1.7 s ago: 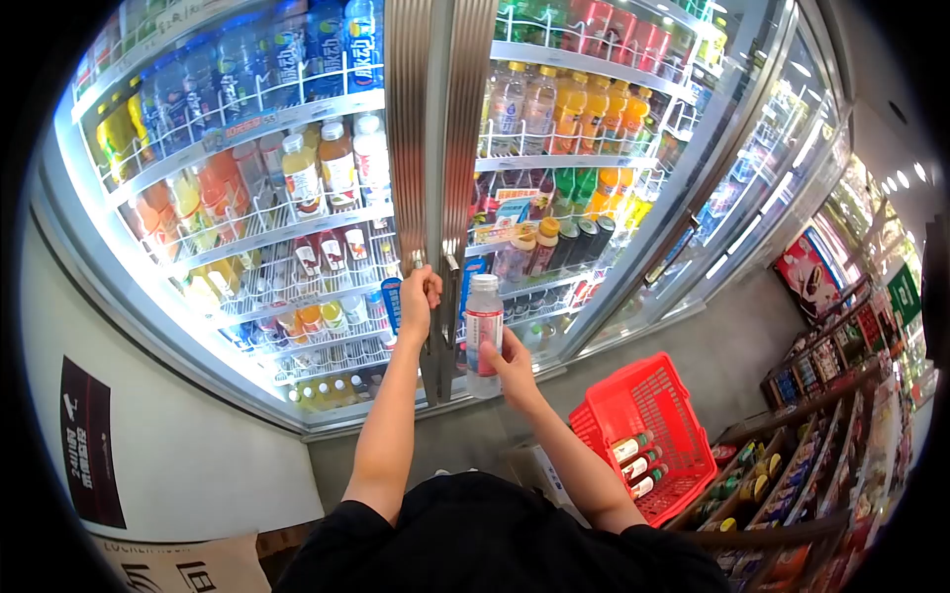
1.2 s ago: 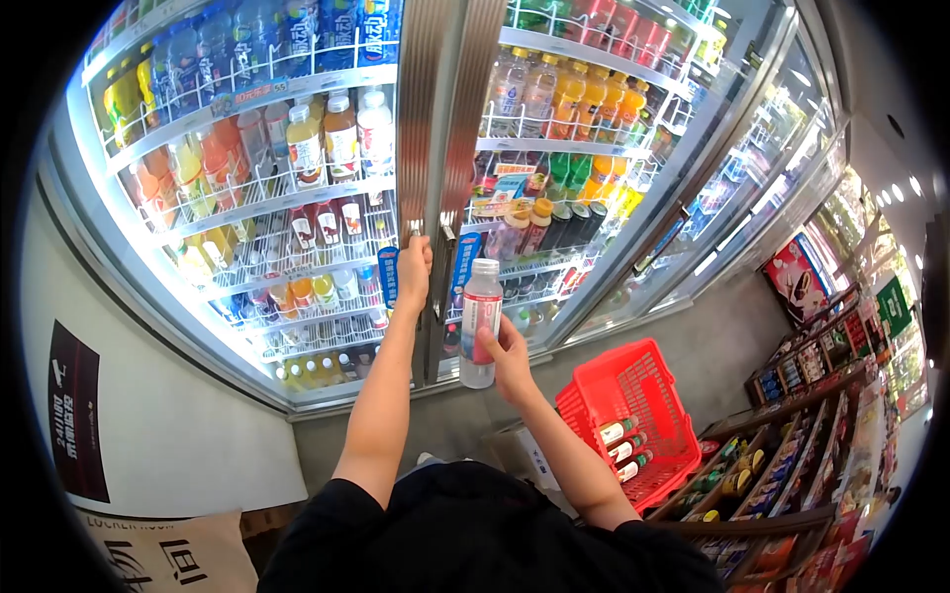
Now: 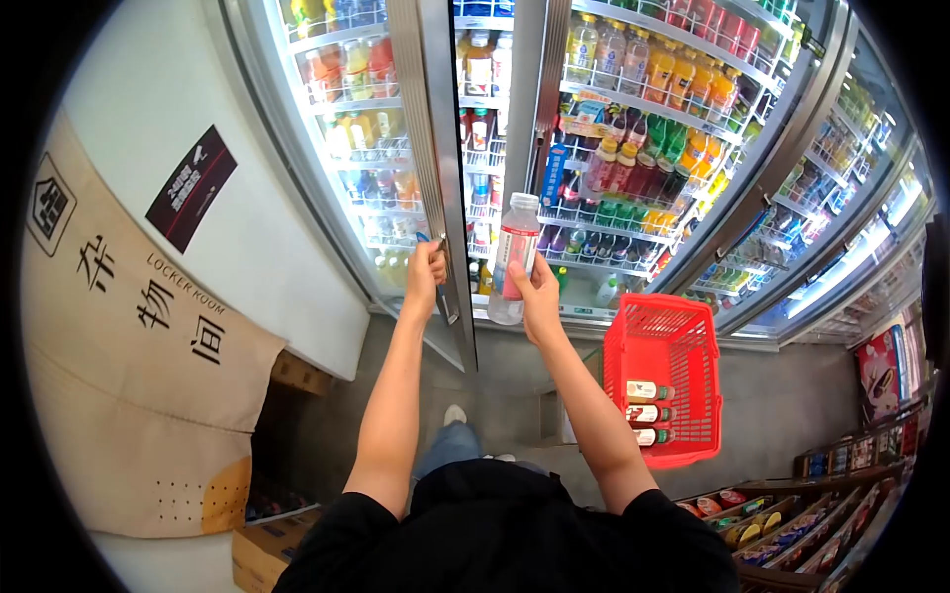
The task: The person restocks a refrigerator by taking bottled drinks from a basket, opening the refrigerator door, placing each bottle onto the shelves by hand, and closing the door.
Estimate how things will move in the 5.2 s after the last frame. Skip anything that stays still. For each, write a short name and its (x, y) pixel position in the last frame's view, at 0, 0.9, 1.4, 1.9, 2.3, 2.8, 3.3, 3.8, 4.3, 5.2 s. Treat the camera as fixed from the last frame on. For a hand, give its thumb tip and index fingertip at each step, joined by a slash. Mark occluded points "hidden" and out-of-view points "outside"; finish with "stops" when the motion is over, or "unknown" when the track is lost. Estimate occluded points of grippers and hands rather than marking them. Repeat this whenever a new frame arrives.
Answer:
clear bottle with pink label: (514, 261) (350, 357) (328, 335) (394, 232) (411, 202) (420, 168) (416, 101) (396, 54) (394, 48) (399, 57)
glass refrigerator door: (371, 170) (283, 269) (212, 227) stops
left hand: (431, 240)/(426, 269) (253, 357)/(266, 355) (272, 349)/(264, 341) (361, 233)/(369, 234) (380, 223)/(383, 219) (406, 184)/(406, 170) (414, 132)/(402, 113) (396, 77)/(384, 63) (395, 63)/(385, 50) (399, 80)/(386, 62)
right hand: (513, 264)/(517, 244) (343, 363)/(353, 333) (321, 341)/(333, 312) (387, 235)/(403, 215) (408, 203)/(420, 190) (417, 169)/(427, 158) (408, 108)/(423, 97) (389, 63)/(406, 47) (389, 58)/(402, 37) (401, 73)/(416, 55)

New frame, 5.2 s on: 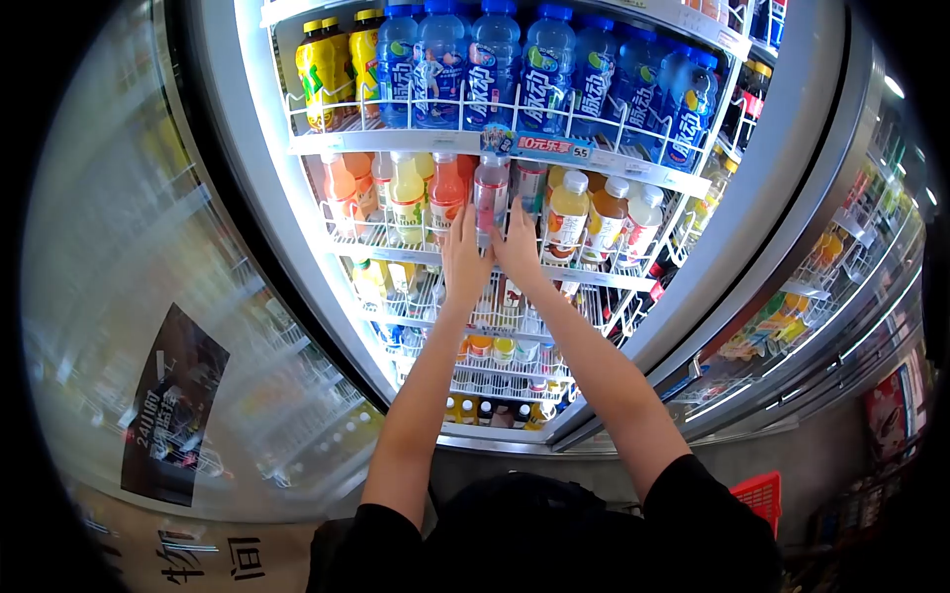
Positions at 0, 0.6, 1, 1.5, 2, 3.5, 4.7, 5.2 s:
yellow tea bottle with green neck: (716, 553) (716, 553) (716, 553) (716, 553) (716, 553) (716, 553) (718, 551) (758, 553)
left hand: (491, 242)/(471, 207) (565, 370)/(540, 341) (648, 415)/(633, 385) (699, 495)/(699, 475) (722, 550)/(725, 536) (759, 551)/(760, 545) (717, 563)/(713, 540) (754, 563)/(752, 547)
right hand: (493, 227)/(517, 195) (583, 360)/(586, 336) (681, 428)/(684, 408) (741, 516)/(745, 502) (738, 574)/(740, 561) (773, 574)/(764, 564) (747, 562)/(741, 556) (763, 552)/(755, 550)

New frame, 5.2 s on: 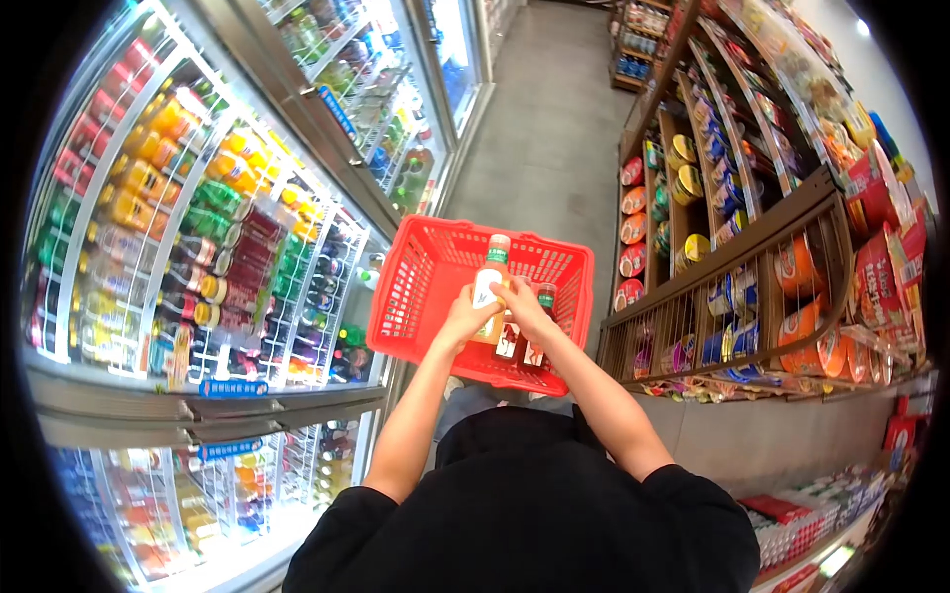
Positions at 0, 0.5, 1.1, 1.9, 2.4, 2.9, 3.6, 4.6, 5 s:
yellow tea bottle with green neck: (488, 291) (450, 305) (323, 386) (198, 447) (202, 448) (225, 476) (316, 579) (310, 572) (282, 579)
glass refrigerator door: (208, 504) (208, 504) (208, 504) (179, 529) (169, 517) (189, 549) outside outside outside
left hand: (499, 304)/(483, 288) (449, 320)/(434, 291) (330, 402)/(308, 375) (193, 454)/(197, 449) (189, 443)/(209, 447) (218, 483)/(242, 489) outside outside/(301, 582) outside/(295, 589)
right hand: (491, 284)/(496, 279) (463, 322)/(455, 266) (348, 406)/(330, 365) (218, 458)/(202, 429) (223, 459)/(209, 432) (246, 486)/(228, 457) (346, 585)/(307, 560) (336, 578)/(302, 554) (306, 586)/(276, 565)

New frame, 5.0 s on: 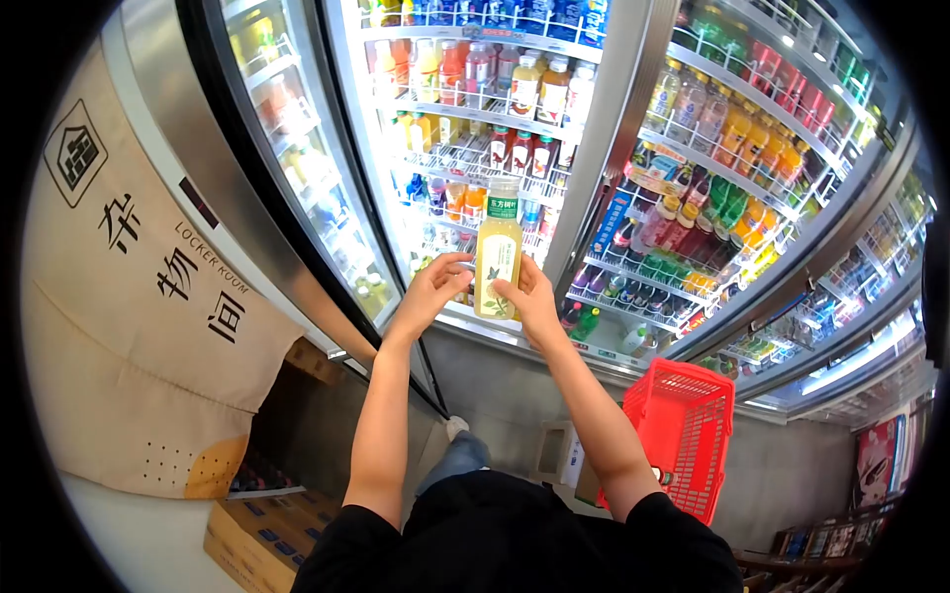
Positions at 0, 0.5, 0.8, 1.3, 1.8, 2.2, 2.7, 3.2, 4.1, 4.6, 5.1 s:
yellow tea bottle with green neck: (499, 255) (472, 240) (444, 217) (398, 216) (391, 220) (407, 200) (436, 164) (427, 133) (439, 134) stops
glass refrigerator door: (304, 200) (258, 199) (236, 236) stops
left hand: (469, 275)/(472, 261) (389, 264)/(390, 248) (403, 225)/(410, 210) (381, 239)/(380, 218) (377, 233)/(375, 216) (395, 212)/(394, 194) (421, 177)/(419, 165) (408, 147)/(407, 134) (418, 153)/(416, 140) (417, 160)/(415, 142) (424, 188)/(420, 176)
right hand: (494, 283)/(505, 250) (469, 264)/(480, 233) (435, 235)/(448, 209) (386, 229)/(400, 206) (385, 230)/(394, 212) (399, 205)/(409, 191) (426, 173)/(438, 159) (417, 143)/(427, 124) (431, 143)/(442, 134) (433, 145)/(456, 130) (446, 185)/(452, 169)

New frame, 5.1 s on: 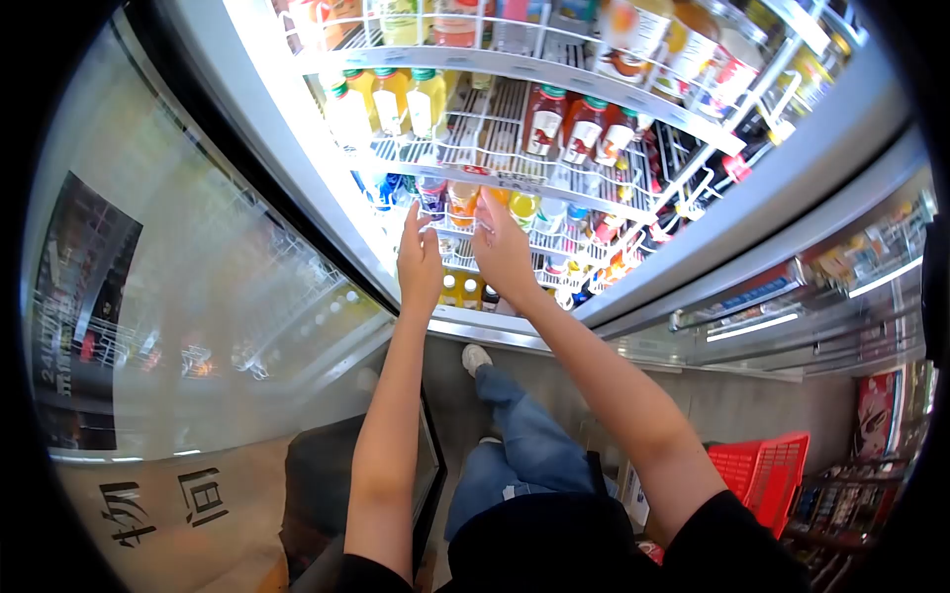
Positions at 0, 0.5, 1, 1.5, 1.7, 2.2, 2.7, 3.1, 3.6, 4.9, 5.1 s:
dark red tea bottle with green neck: hidden hidden (727, 527) (727, 527) (727, 527) (727, 527) (727, 528) (705, 516) (724, 521) (766, 558) (760, 552)
left hand: (430, 233)/(417, 205) (564, 330)/(560, 301) (691, 404)/(692, 377) (763, 494)/(770, 475) (761, 530)/(766, 516) (769, 555)/(772, 546) (740, 539)/(747, 515) (705, 535)/(713, 506) (733, 537)/(725, 529) (760, 578)/(774, 550) (756, 574)/(768, 543)
right hand: (480, 229)/(486, 191) (648, 356)/(669, 314) (759, 435)/(778, 403) (792, 527)/(805, 511) (775, 549)/(785, 536) (768, 580)/(770, 567) (766, 556)/(761, 545) (753, 549)/(743, 540) (745, 542)/(737, 538) (763, 580)/(772, 561) (759, 576)/(769, 555)

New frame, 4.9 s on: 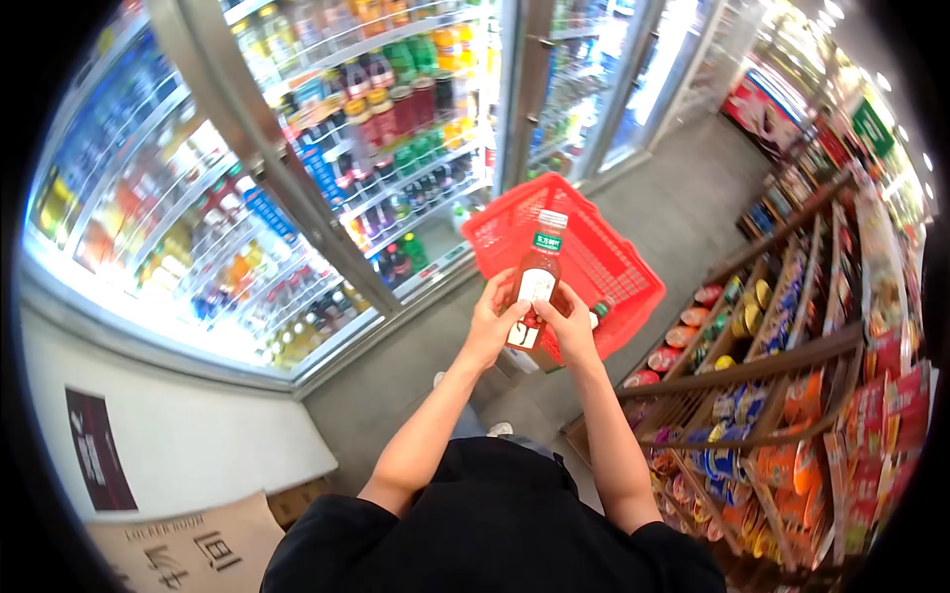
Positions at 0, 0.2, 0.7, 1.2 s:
dark red tea bottle with green neck: (534, 285) (484, 285) (395, 285) (337, 232)
left hand: (525, 303)/(514, 271) (478, 305)/(462, 274) (389, 304)/(372, 280) (312, 241)/(302, 224)
right hand: (537, 302)/(542, 281) (487, 302)/(488, 280) (396, 299)/(397, 273) (333, 241)/(335, 220)

